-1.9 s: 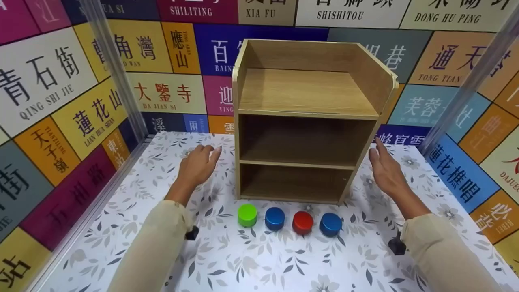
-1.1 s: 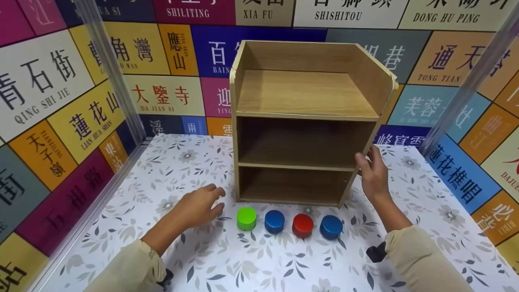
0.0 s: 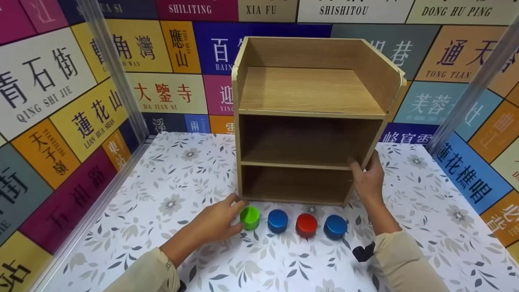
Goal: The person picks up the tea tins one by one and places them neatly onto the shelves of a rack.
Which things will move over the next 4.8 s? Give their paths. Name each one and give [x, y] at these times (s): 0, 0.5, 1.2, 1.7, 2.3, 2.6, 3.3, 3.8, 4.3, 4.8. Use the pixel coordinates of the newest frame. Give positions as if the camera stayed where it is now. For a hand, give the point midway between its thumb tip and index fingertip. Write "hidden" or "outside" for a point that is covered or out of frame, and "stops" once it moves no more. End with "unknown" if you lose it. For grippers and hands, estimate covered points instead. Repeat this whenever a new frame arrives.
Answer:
green tea tin: [250, 217] [250, 217] [250, 218] [251, 218] [250, 216] [250, 212] [251, 199] [252, 189] [255, 179] [257, 170]
left hand: [252, 211] [256, 213] [259, 213] [262, 212] [259, 213] [260, 211] [262, 196] [262, 186] [267, 174] [269, 165]

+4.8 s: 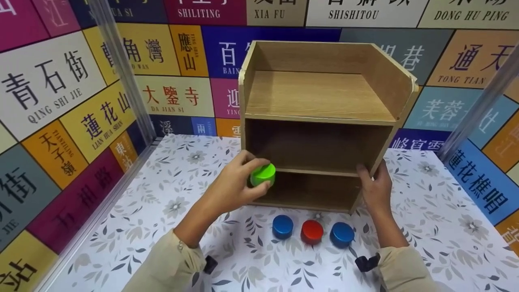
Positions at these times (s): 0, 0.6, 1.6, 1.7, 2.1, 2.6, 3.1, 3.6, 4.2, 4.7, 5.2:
green tea tin: [263, 175] [263, 168] [266, 147] [266, 144] [267, 136] [267, 125] [266, 118] [267, 112] [269, 107] [270, 103] [270, 100]
left hand: [275, 171] [276, 163] [278, 140] [278, 138] [280, 130] [280, 118] [279, 112] [281, 106] [282, 101] [283, 96] [282, 93]

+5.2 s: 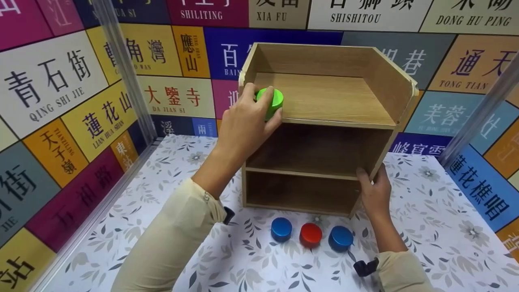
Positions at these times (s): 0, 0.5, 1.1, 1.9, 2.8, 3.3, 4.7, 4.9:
left hand: [282, 95] [282, 95] [281, 97] [281, 96] [277, 108] [279, 121] [289, 209] [294, 217]

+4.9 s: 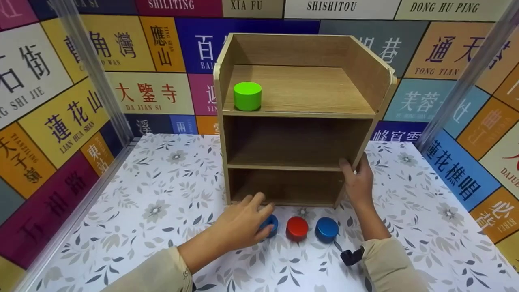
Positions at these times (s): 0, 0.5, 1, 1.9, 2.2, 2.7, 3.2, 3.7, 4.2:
blue tea tin: [268, 225] [268, 225] [268, 225] [268, 225] [269, 224] [269, 222] [270, 216] [271, 211] [272, 204]
left hand: [279, 212] [279, 218] [279, 221] [277, 225] [277, 223] [280, 223] [281, 216] [283, 211] [282, 202]

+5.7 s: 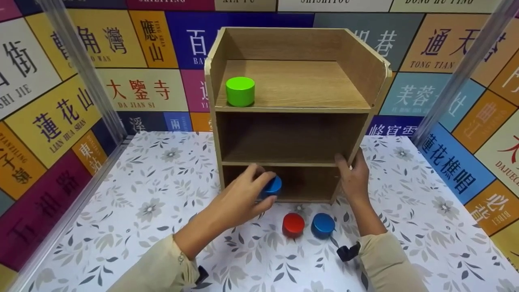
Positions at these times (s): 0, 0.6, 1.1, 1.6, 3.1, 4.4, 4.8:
blue tea tin: [270, 187] [270, 175] [270, 161] [271, 149] [278, 112] [277, 94] [276, 93]
left hand: [281, 183] [282, 170] [281, 156] [282, 144] [291, 107] [291, 87] [290, 86]

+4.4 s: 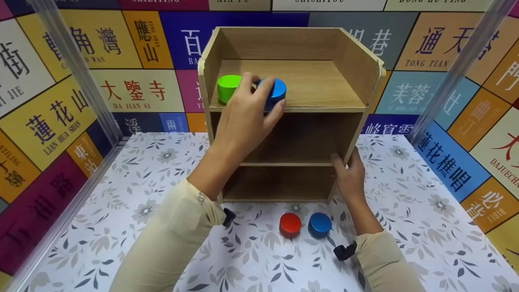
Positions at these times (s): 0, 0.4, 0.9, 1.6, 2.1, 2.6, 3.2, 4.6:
left hand: [285, 87] [284, 85] [284, 84] [287, 85] [290, 115] [301, 174] [305, 207] [300, 226]

